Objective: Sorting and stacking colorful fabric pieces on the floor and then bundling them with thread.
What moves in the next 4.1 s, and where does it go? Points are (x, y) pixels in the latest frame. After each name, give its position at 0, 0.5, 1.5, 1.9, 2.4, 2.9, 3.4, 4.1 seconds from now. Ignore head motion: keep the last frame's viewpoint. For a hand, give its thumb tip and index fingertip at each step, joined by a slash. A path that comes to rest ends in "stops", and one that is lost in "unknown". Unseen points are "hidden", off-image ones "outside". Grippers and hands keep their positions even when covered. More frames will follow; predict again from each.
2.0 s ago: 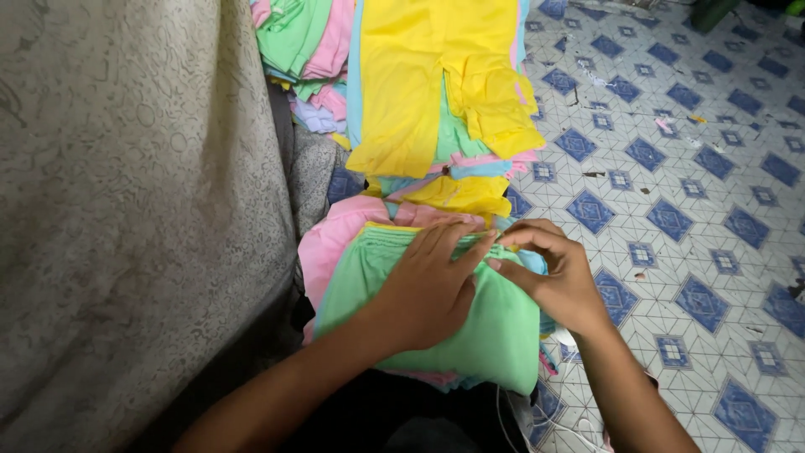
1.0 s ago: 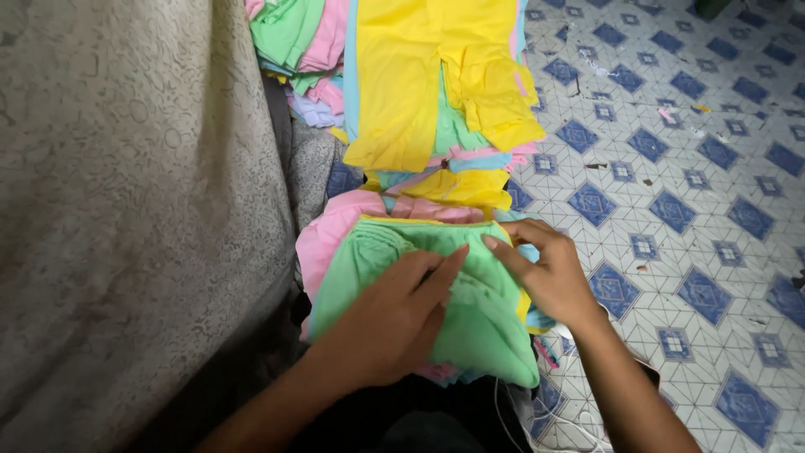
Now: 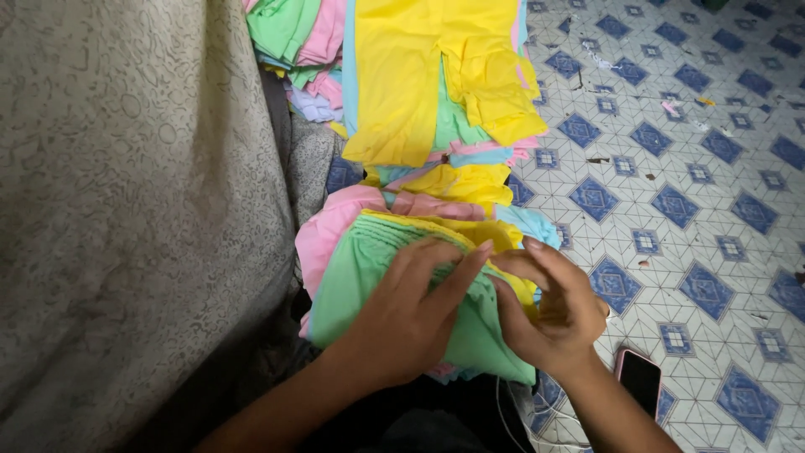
left hand: (453, 285)/(485, 250) (440, 311)/(481, 262) (441, 302)/(481, 255) (439, 308)/(484, 252) (424, 326)/(464, 270) (417, 321)/(455, 267) (424, 313)/(466, 264) (406, 338)/(452, 286)
right hand: (493, 278)/(536, 243) (520, 252)/(507, 228) (491, 280)/(488, 268) (506, 281)/(485, 253) (472, 284)/(478, 248) (468, 279)/(472, 260) (494, 288)/(480, 270) (468, 240)/(489, 250)

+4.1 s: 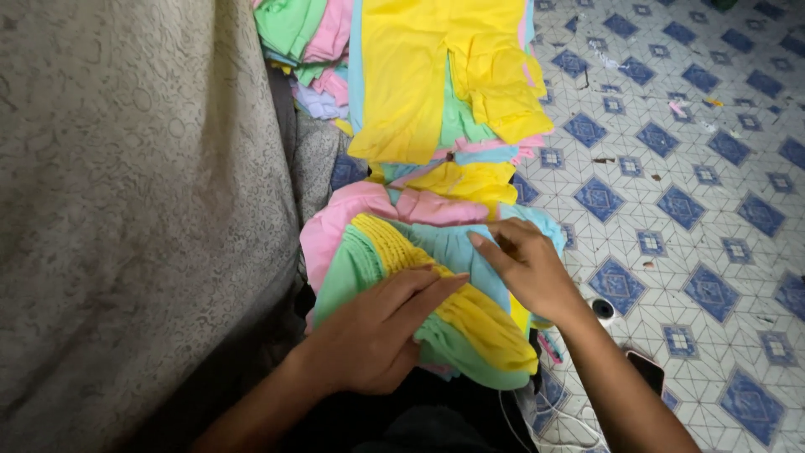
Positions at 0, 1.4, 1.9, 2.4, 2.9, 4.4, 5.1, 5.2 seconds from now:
left hand: (413, 334)/(459, 283) (419, 322)/(474, 268) (411, 340)/(462, 283) (409, 340)/(449, 280) (411, 338)/(466, 267) (395, 347)/(448, 282) (411, 334)/(461, 259) (407, 334)/(458, 259)
right hand: (474, 238)/(495, 249) (520, 282)/(493, 241) (479, 244)/(465, 237) (475, 264)/(468, 246) (470, 292)/(482, 221) (472, 261)/(472, 235) (488, 274)/(485, 235) (491, 273)/(493, 241)

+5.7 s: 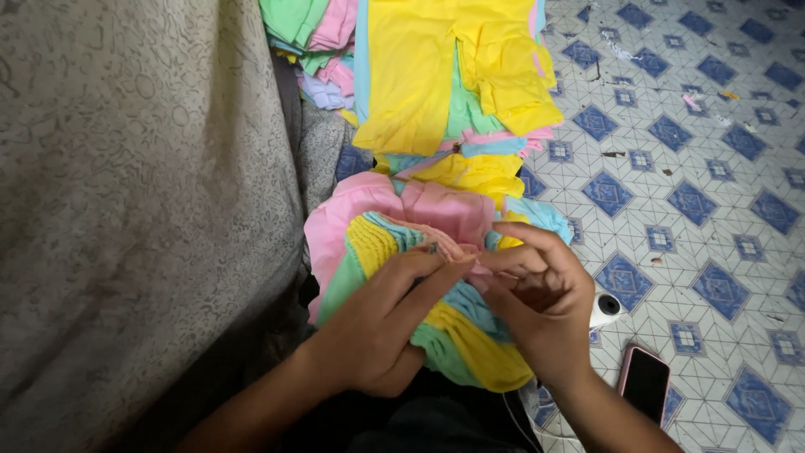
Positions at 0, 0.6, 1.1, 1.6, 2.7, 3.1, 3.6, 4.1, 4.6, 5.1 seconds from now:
stack of green, yellow, blue and pink shorts: (431, 299) (429, 299) (438, 307) (433, 306) (426, 299) (427, 295) (443, 285) stops
large needle with white thread: (553, 428) (553, 428) (553, 428) (553, 428) hidden hidden (581, 417) (593, 405) (620, 379) (550, 357)
left hand: (413, 340)/(467, 263) (413, 332)/(471, 259) (382, 368)/(453, 292) (367, 362)/(437, 279) (410, 319)/(462, 257) (416, 312)/(486, 246) (421, 278)/(490, 235) (417, 274)/(489, 237) (420, 285)/(493, 239) (449, 279)/(509, 222)
right hand: (477, 281)/(495, 230) (511, 306)/(521, 234) (443, 244)/(438, 258) (478, 261)/(476, 246) (456, 301)/(494, 227) (468, 285)/(501, 229) (622, 314)/(636, 311) (636, 321)/(634, 318) (662, 306)/(652, 296) (564, 314)/(556, 303)

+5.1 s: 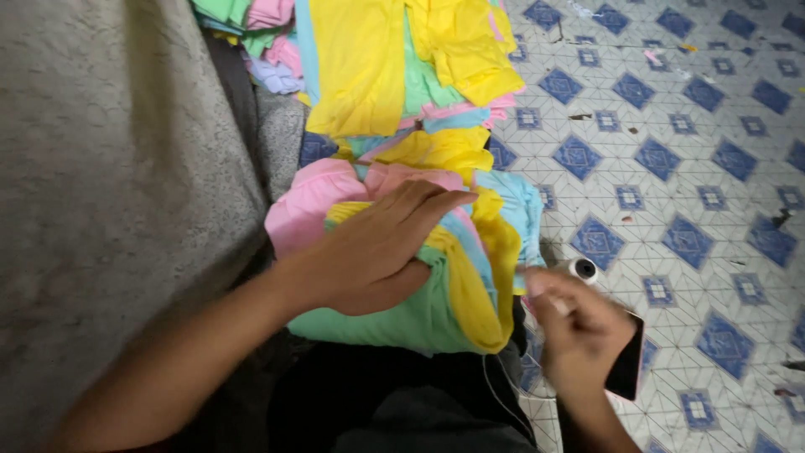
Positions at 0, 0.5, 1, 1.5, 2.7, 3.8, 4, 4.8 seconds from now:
large needle with white thread: (526, 333) (497, 365) (438, 323) (460, 351) (490, 358) (461, 279) (450, 261) (453, 222)
left hand: (415, 266)/(471, 201) (422, 296)/(463, 205) (423, 282)/(450, 188) (437, 305)/(451, 215) (429, 315)/(462, 239) (434, 267)/(447, 217) (423, 290)/(440, 246) (401, 282)/(434, 223)
right hand: (537, 289)/(528, 279) (467, 339)/(472, 346) (436, 360)/(435, 368) (433, 342)/(430, 349) (469, 346)/(462, 335) (449, 271)/(456, 252) (447, 277)/(455, 262) (446, 252)/(436, 225)

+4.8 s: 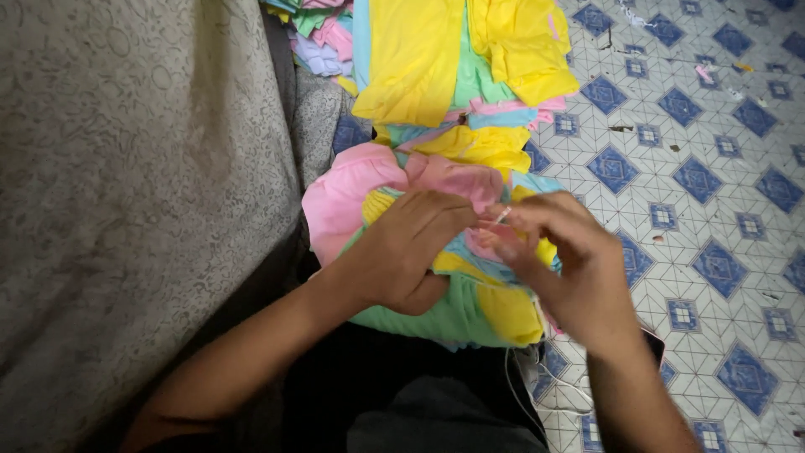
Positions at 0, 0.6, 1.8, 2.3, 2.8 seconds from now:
stack of green, yellow, blue and pink shorts: (440, 271) (444, 267) (435, 268) (416, 225) (434, 258)
large needle with white thread: (502, 219) (606, 192) hidden hidden (626, 413)
left hand: (438, 274)/(480, 218) (443, 275)/(477, 228) (425, 262)/(467, 221) (337, 183)/(371, 135) (434, 238)/(467, 191)
right hand: (490, 249)/(485, 220) (688, 136)/(693, 147) unknown

